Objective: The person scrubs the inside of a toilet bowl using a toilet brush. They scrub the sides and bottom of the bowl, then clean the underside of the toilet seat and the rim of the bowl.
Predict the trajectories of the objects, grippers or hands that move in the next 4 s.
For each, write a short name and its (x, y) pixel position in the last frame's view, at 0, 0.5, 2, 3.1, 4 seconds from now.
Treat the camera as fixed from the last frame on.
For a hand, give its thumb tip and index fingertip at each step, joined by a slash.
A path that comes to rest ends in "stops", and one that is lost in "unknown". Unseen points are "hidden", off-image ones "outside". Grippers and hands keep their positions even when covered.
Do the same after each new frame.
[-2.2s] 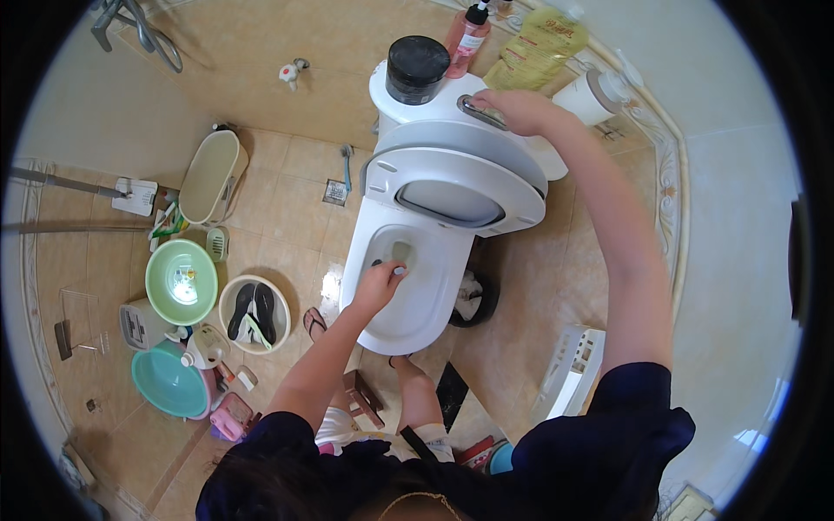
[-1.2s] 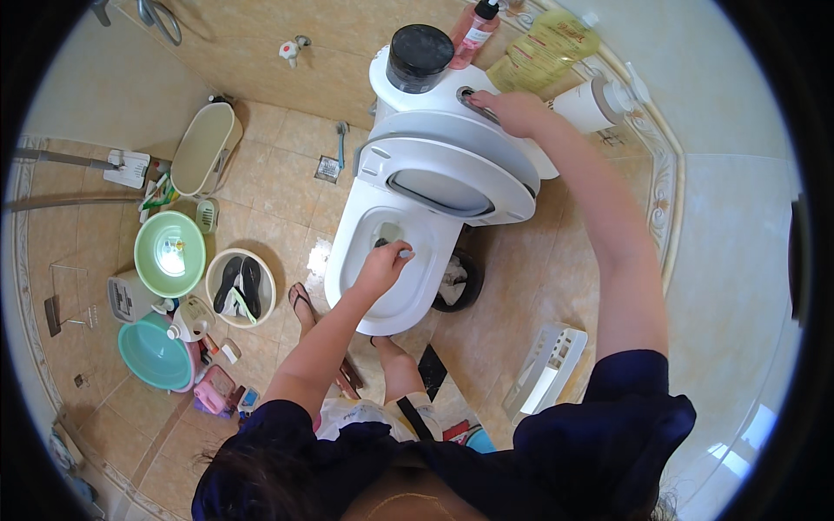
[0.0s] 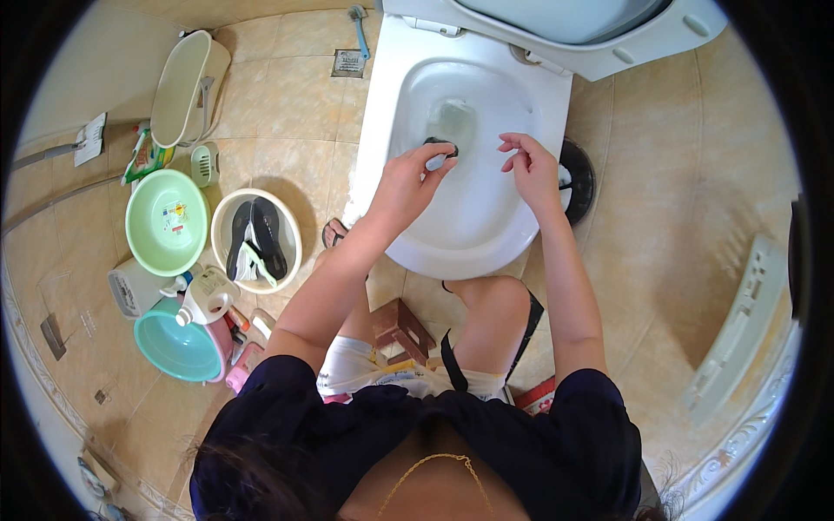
gray toilet brush: (438, 152) (454, 173) (477, 193) (479, 182) (475, 184)
left hand: (452, 165)/(450, 152) (453, 170)/(450, 159) (342, 131)/(341, 127) (397, 177)/(392, 173) (398, 179)/(393, 175)
right hand: (520, 158)/(504, 138) (511, 158)/(498, 140) (467, 246)/(469, 235) (495, 192)/(496, 180) (497, 192)/(495, 184)

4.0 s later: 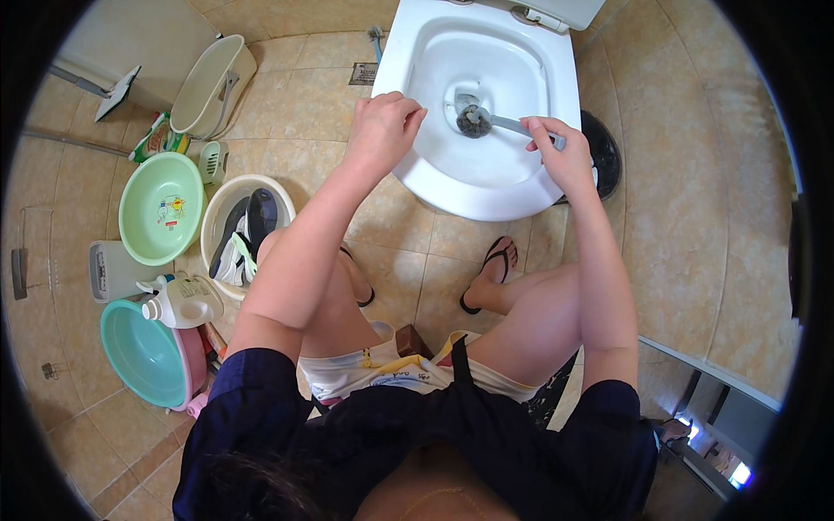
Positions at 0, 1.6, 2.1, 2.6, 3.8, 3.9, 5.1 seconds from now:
gray toilet brush: (504, 124) (512, 126) (511, 126) (509, 126) (483, 102) (481, 103) (522, 122)
right hand: (529, 122)/(525, 125) (557, 116)/(545, 127) (556, 118)/(545, 128) (555, 118)/(543, 127) (491, 105)/(492, 103) (493, 105)/(494, 104) (595, 86)/(568, 108)

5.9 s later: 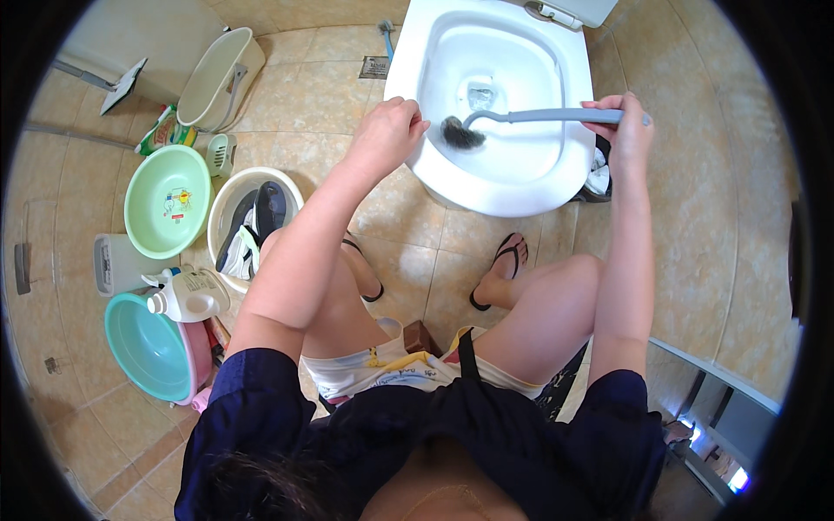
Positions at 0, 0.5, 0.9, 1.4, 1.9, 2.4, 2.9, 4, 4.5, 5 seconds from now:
gray toilet brush: (537, 115) (529, 103) (528, 102) (527, 96) (523, 100) (504, 100) (503, 96) (532, 115) (535, 119) (506, 110)
right hand: (620, 95)/(596, 104) (608, 97)/(583, 101) (605, 95)/(580, 99) (605, 90)/(576, 95) (591, 82)/(562, 93) (519, 89)/(517, 102) (519, 77)/(515, 92) (588, 69)/(570, 96) (590, 77)/(577, 98) (523, 113)/(518, 118)

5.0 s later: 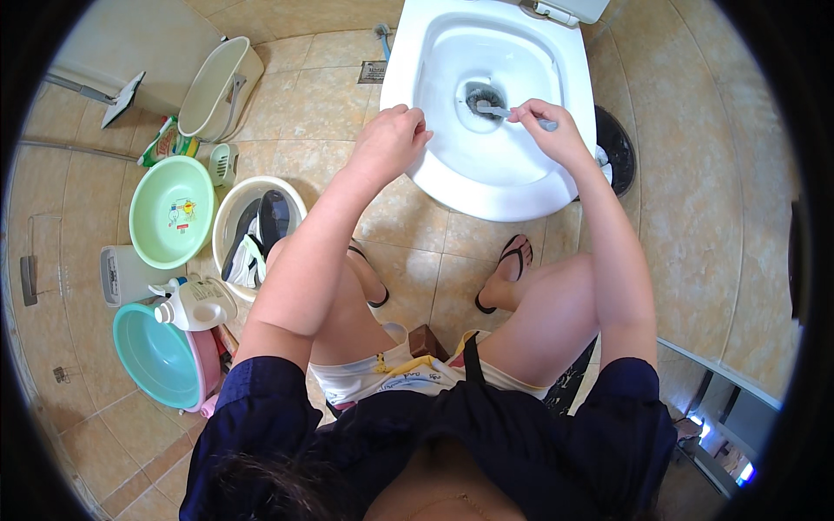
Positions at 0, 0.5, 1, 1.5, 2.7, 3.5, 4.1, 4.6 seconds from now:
gray toilet brush: (503, 112) (507, 112) (481, 118) (476, 116) (557, 136) (536, 126) (546, 138) (521, 125)
right hand: (521, 114)/(516, 120) (538, 96)/(526, 92) (492, 128)/(481, 131) (489, 134)/(477, 139) (598, 80)/(571, 80) (591, 81)/(565, 70) (613, 92)/(584, 83) (554, 104)/(529, 100)

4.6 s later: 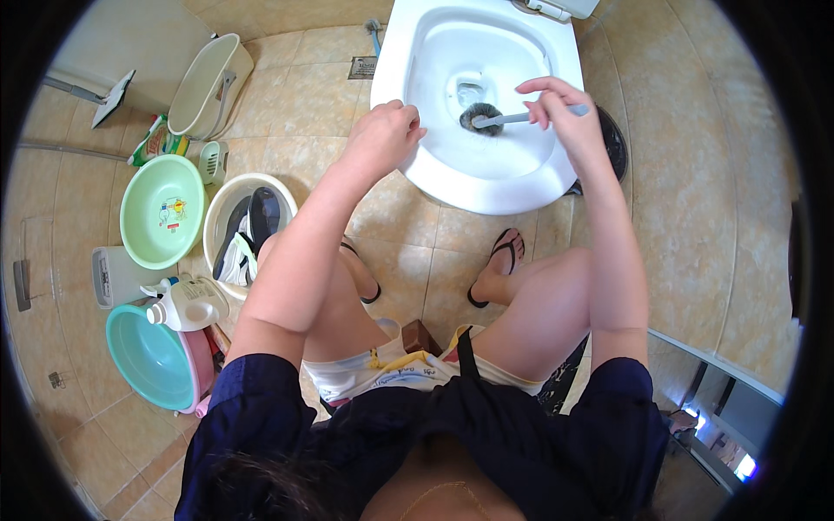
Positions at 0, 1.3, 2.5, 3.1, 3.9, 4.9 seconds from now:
gray toilet brush: (512, 119) (494, 49) (489, 97) (498, 60) (488, 65) (492, 67)
right hand: (546, 98)/(521, 94) (522, 74)/(503, 64) (507, 94)/(489, 91) (541, 65)/(526, 54) (528, 72)/(512, 62) (532, 78)/(521, 70)

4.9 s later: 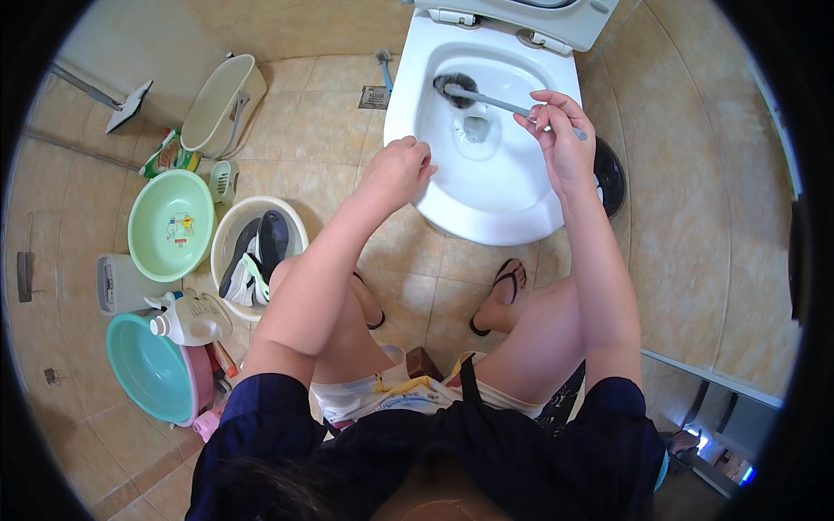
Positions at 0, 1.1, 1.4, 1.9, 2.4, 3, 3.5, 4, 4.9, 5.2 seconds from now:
gray toilet brush: (499, 103) (497, 131) (499, 131) (495, 117) (497, 134) (487, 127) (526, 84) (528, 95) (483, 119) (485, 126)
left hand: (431, 168)/(422, 164) (432, 169)/(423, 165) (432, 168)/(423, 164) (431, 168)/(422, 165) (432, 168)/(423, 165) (431, 168)/(422, 165) (430, 169)/(422, 163) (430, 169)/(423, 165) (429, 169)/(423, 165) (416, 151)/(410, 151)
right hand: (537, 114)/(526, 106) (534, 124)/(521, 113) (534, 123)/(520, 113) (539, 120)/(525, 108) (522, 121)/(506, 117) (506, 118)/(490, 118) (562, 90)/(547, 82) (564, 93)/(549, 83) (492, 130)/(475, 134) (495, 130)/(480, 132)

